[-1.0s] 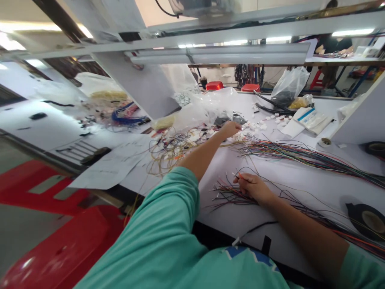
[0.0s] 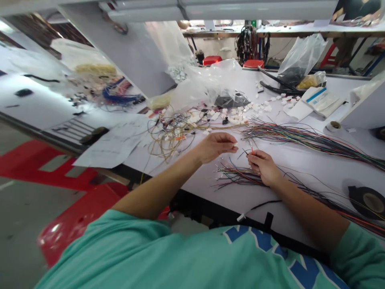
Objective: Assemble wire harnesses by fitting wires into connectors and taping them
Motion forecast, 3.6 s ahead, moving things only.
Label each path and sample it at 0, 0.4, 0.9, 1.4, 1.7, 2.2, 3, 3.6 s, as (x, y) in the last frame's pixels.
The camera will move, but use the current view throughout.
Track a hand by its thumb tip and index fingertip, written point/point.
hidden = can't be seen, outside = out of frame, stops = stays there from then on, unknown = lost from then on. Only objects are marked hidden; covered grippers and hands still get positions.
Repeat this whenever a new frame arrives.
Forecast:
small white connector: (236, 145) (238, 155) (236, 158) (241, 162) (240, 164) (235, 160) stops
left hand: (235, 146)/(234, 142) (238, 157)/(236, 154) (239, 159)/(236, 157) (243, 164)/(240, 162) (243, 165)/(239, 163) (239, 161)/(236, 159) stops
right hand: (247, 156)/(249, 158) (250, 159)/(252, 163) (250, 161)/(252, 165) (248, 165)/(251, 169) (246, 166)/(250, 170) (245, 160)/(241, 163) (251, 161)/(251, 170) (249, 162)/(250, 171)

